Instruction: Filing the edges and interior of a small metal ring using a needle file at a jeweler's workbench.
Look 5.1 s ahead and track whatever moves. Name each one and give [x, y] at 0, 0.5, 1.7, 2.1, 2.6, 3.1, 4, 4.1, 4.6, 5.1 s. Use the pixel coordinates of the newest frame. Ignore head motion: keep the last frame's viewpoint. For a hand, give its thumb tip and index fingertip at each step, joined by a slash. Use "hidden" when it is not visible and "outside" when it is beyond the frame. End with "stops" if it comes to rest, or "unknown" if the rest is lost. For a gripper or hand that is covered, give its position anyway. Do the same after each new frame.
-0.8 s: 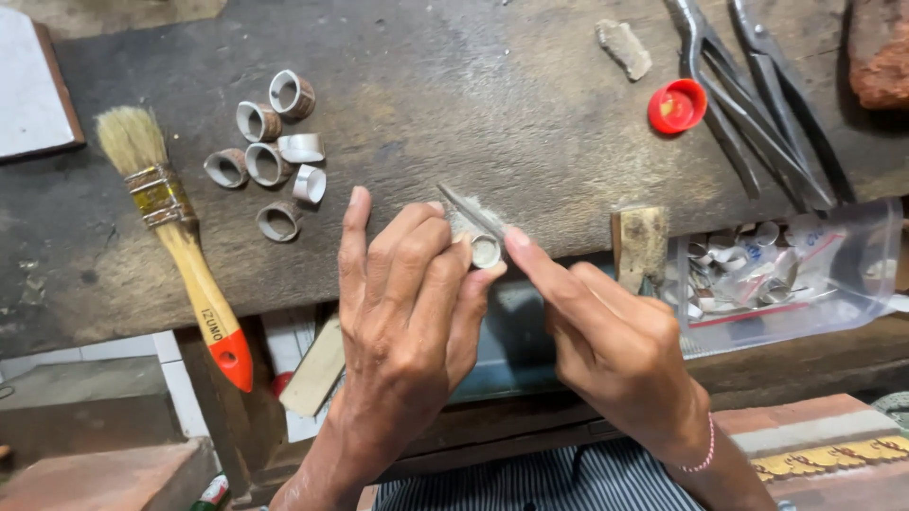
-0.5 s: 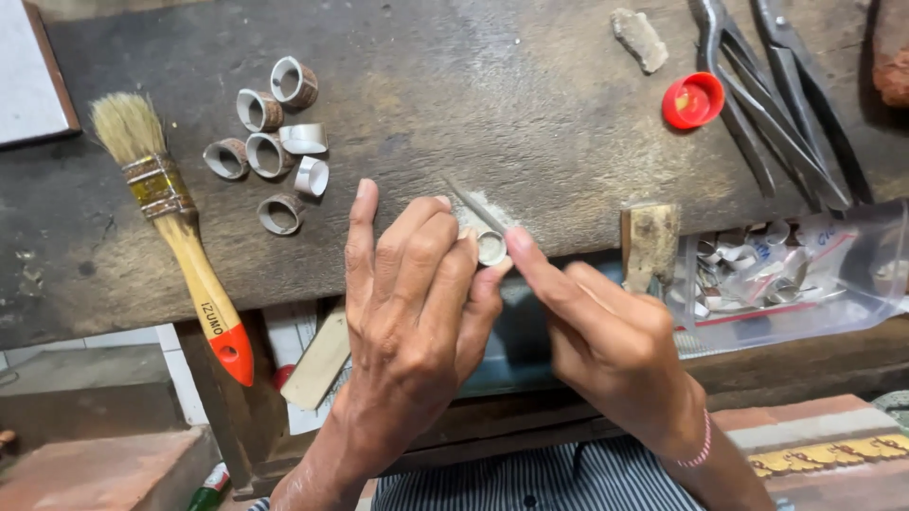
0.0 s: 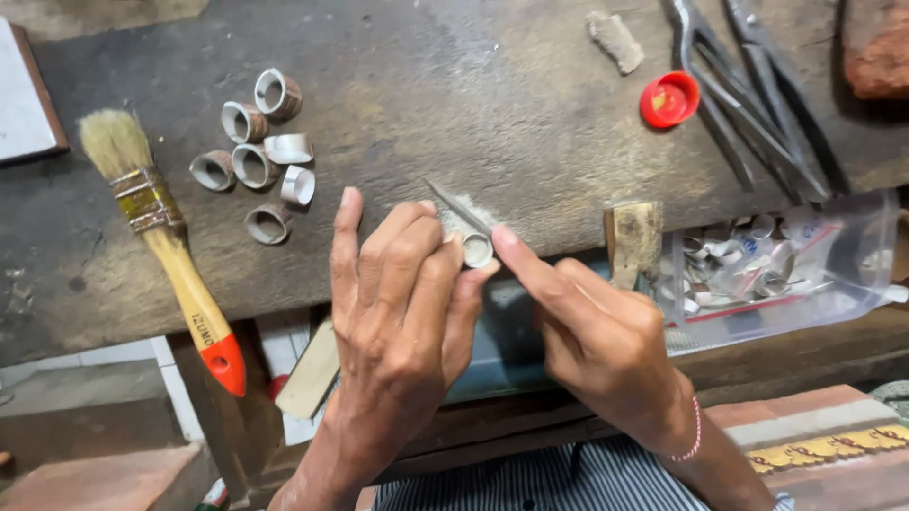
metal needle file: [469, 214] [496, 230] [475, 218] [476, 224] [504, 249] [487, 219] [518, 259] [509, 264] [506, 257] [495, 243]
right hand: [547, 285]/[517, 245] [563, 302]/[532, 259] [556, 291]/[522, 249] [555, 291]/[521, 251] [571, 309]/[542, 271] [556, 295]/[525, 249] [583, 325]/[560, 278] [577, 325]/[551, 283] [577, 316]/[542, 273] [572, 306]/[535, 267]

